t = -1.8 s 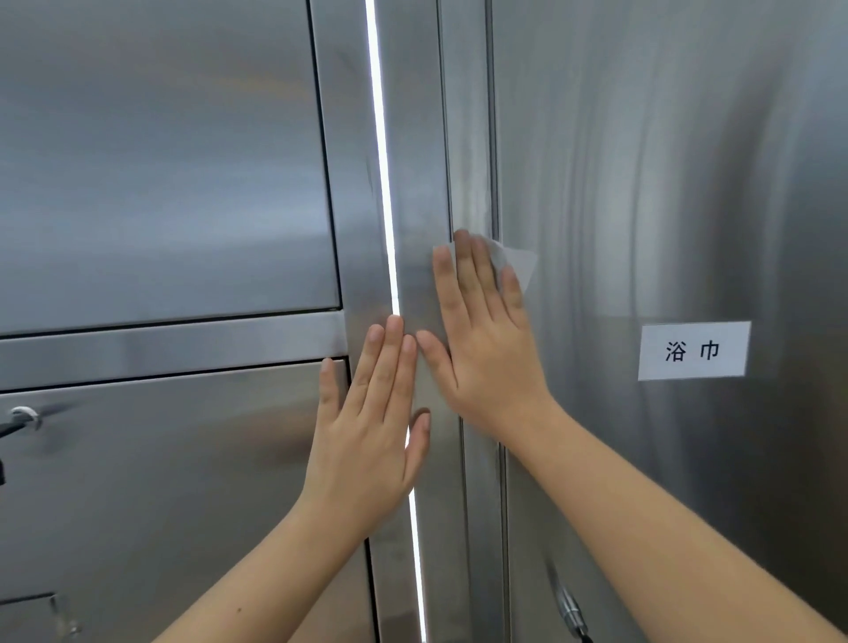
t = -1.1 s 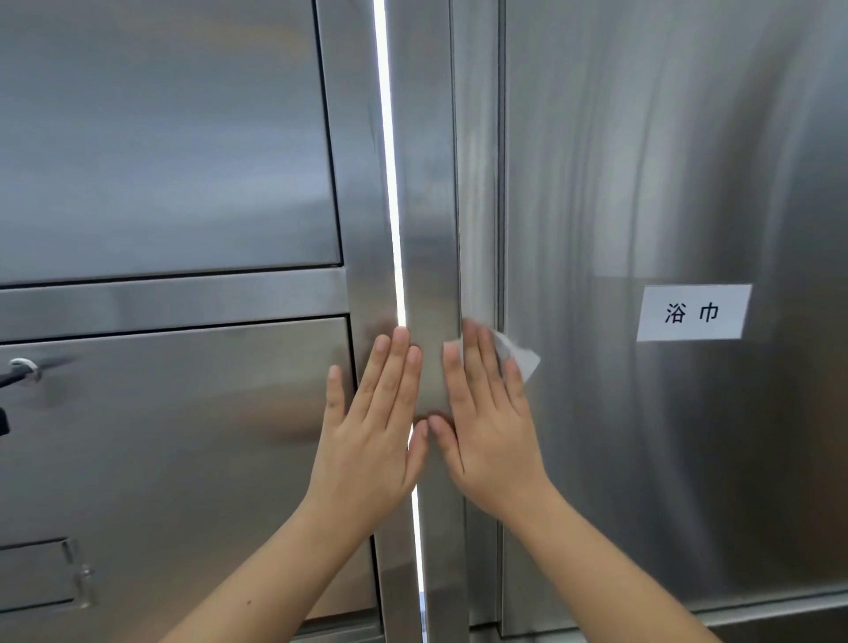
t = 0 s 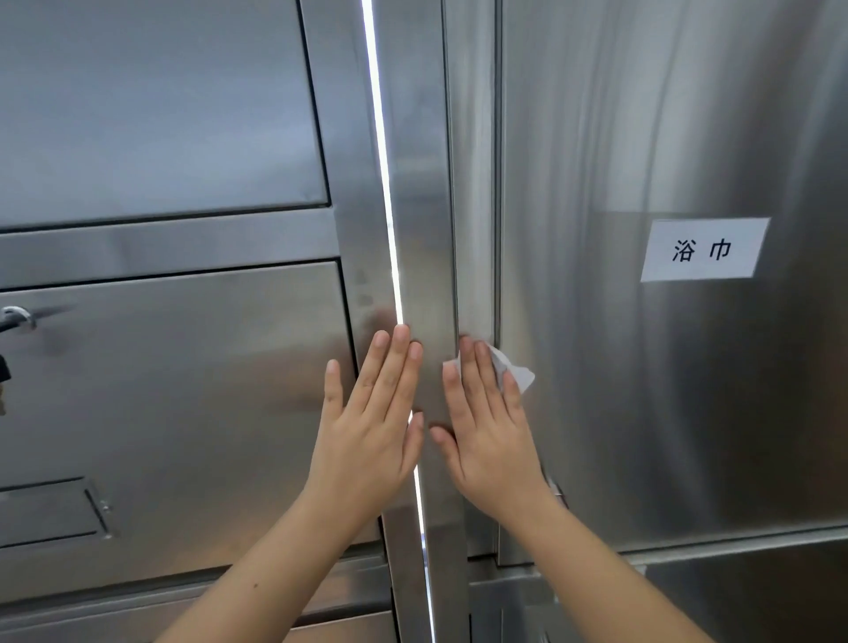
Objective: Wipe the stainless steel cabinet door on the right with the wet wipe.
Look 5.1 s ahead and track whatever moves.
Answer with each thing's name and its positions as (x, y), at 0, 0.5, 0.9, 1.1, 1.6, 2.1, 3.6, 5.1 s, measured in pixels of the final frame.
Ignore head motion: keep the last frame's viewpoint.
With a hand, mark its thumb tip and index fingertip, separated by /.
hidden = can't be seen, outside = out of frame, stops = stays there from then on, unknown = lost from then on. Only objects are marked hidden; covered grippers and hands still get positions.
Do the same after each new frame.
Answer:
white wet wipe: (488, 378) (490, 387) (486, 432) (488, 455) (486, 470) (488, 491) (485, 320) outside
left hand: (414, 402)/(406, 334) (419, 447)/(412, 381) (418, 489)/(419, 427) (418, 490)/(417, 429) (427, 502)/(418, 442) (422, 529)/(423, 473) (406, 368)/(390, 302) outside
right hand: (434, 410)/(455, 348) (434, 422)/(459, 363) (438, 457)/(462, 404) (441, 480)/(462, 429) (440, 491)/(464, 443) (446, 508)/(466, 460) (431, 352)/(461, 284) outside

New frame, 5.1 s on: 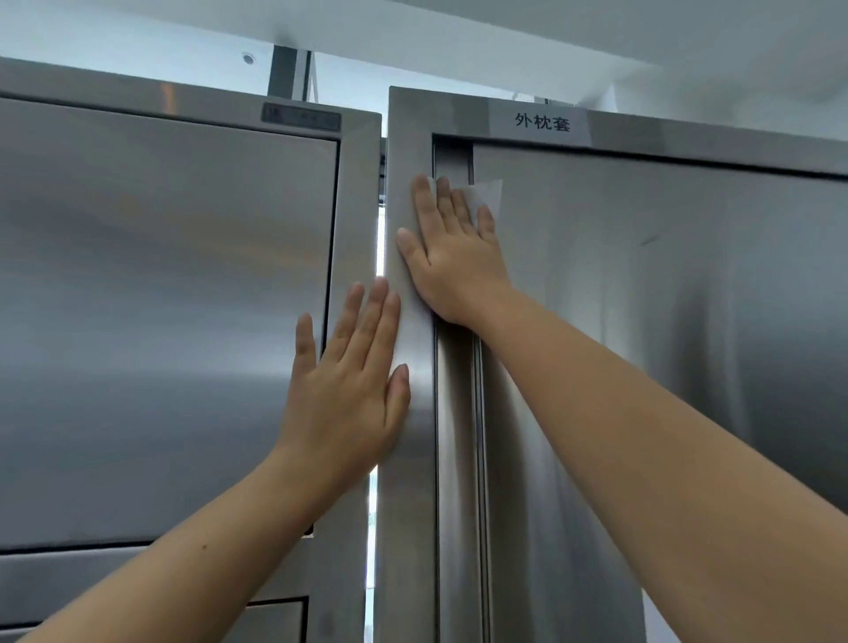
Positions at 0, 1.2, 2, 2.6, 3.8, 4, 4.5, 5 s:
white wet wipe: (460, 208) (464, 359) (467, 497) outside outside outside outside outside
left hand: (398, 359)/(386, 293) (392, 474)/(380, 397) outside/(379, 556) outside outside outside outside outside
right hand: (405, 226)/(421, 169) (397, 397)/(415, 324) (405, 535)/(420, 455) outside outside outside outside outside

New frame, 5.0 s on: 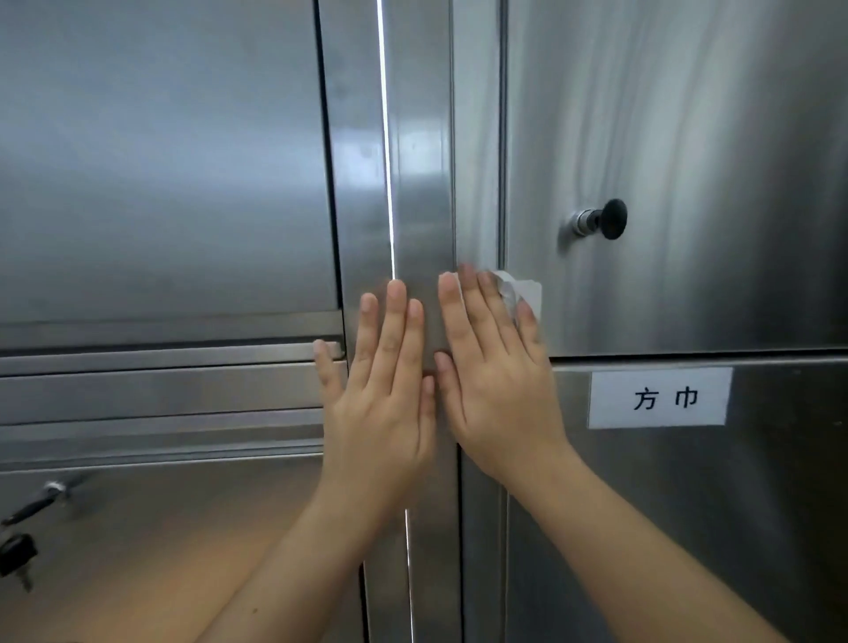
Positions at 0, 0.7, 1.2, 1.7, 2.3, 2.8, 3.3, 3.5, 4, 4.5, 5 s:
white wet wipe: (493, 306) (496, 445) (492, 488) (491, 497) (486, 471) (489, 474) (488, 477) (487, 507) (491, 474) (499, 504) (487, 508)
left hand: (421, 364)/(401, 295) (422, 496)/(411, 422) (429, 512)/(419, 445) (426, 529)/(415, 467) (423, 530)/(417, 468) (422, 531)/(416, 468) (421, 534)/(415, 470) stops
right hand: (444, 338)/(457, 270) (467, 496)/(466, 421) (451, 529)/(462, 459) (450, 539)/(462, 468) (438, 511)/(460, 437) (432, 509)/(459, 427) (438, 517)/(456, 438) (438, 544)/(454, 466) (440, 514)/(455, 435) (441, 533)/(469, 454) (422, 537)/(451, 456)

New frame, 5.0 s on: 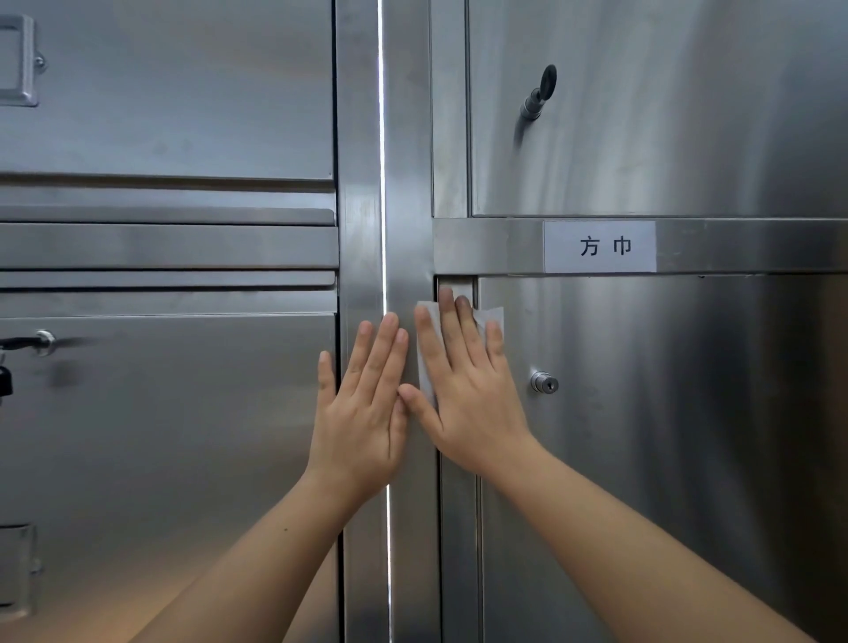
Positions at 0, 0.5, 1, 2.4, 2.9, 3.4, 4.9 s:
white wet wipe: (461, 345) (464, 321) (463, 327) (461, 330) (463, 380) (462, 433) (470, 476)
left hand: (398, 386)/(393, 326) (397, 389)/(394, 326) (396, 389)/(391, 328) (399, 402)/(391, 339) (399, 442)/(389, 380) (401, 508)/(396, 447) (402, 558)/(392, 491)
right hand: (402, 373)/(429, 300) (401, 346)/(421, 276) (405, 352)/(422, 287) (406, 362)/(420, 297) (414, 412)/(422, 352) (417, 465)/(426, 404) (425, 510)/(435, 442)

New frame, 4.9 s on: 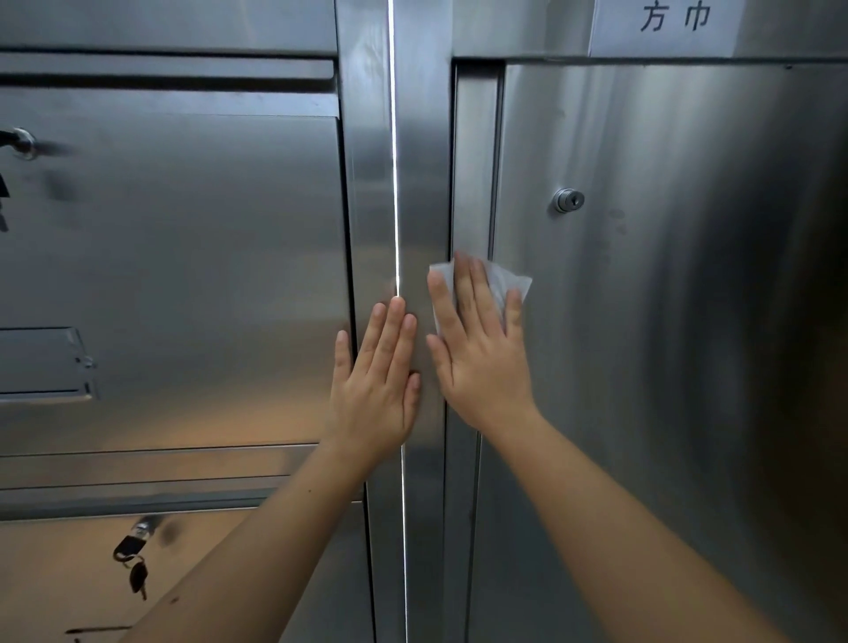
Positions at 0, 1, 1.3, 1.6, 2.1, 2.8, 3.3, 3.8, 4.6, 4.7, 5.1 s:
white wet wipe: (480, 296) (484, 173) (478, 261) (487, 118) (477, 305) (470, 434) (469, 452) (468, 498) (461, 596) (461, 606) (462, 579)
left hand: (412, 367)/(403, 306) (412, 371)/(404, 307) (413, 371)/(405, 304) (412, 369)/(404, 306) (408, 413)/(401, 363) (417, 493)/(405, 452) (417, 515)/(405, 470) (411, 529)/(398, 483) (403, 578)/(401, 532) (405, 577)/(402, 531) (410, 583)/(408, 541)
right hand: (434, 326)/(446, 261) (433, 211)/(442, 143) (430, 293)/(434, 232) (428, 156)/(440, 78) (428, 332)/(437, 278) (430, 455)/(440, 408) (428, 474)/(438, 427) (432, 516)/(437, 469) (433, 604)/(439, 562) (434, 613)/(438, 569) (428, 589)/(437, 549)

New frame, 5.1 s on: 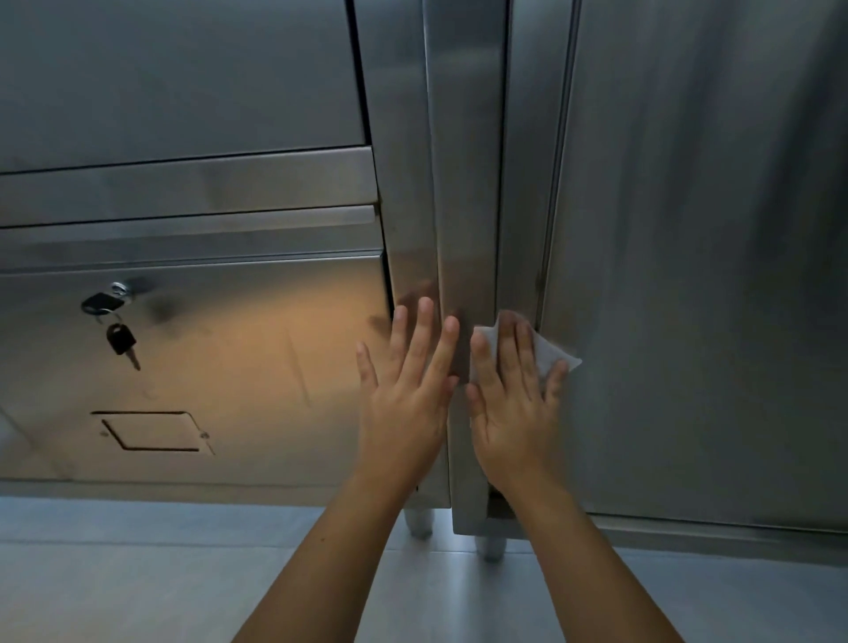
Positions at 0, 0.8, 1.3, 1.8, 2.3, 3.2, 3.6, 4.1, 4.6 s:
white wet wipe: (522, 359) (516, 425) (517, 433) (517, 436) (509, 499) (510, 488) (515, 397) (533, 181) outside
left hand: (450, 370)/(445, 304) (449, 380)/(446, 322) (449, 380)/(442, 322) (462, 398)/(447, 340) (462, 404)/(449, 342) (459, 397)/(450, 338) (452, 341)/(452, 283) (440, 258)/(447, 182) outside
right hand: (473, 374)/(487, 320) (482, 433)/(497, 385) (483, 442)/(496, 396) (481, 447)/(496, 402) (486, 513)/(484, 470) (487, 498)/(483, 452) (480, 413)/(484, 364) (486, 203)/(489, 142) outside

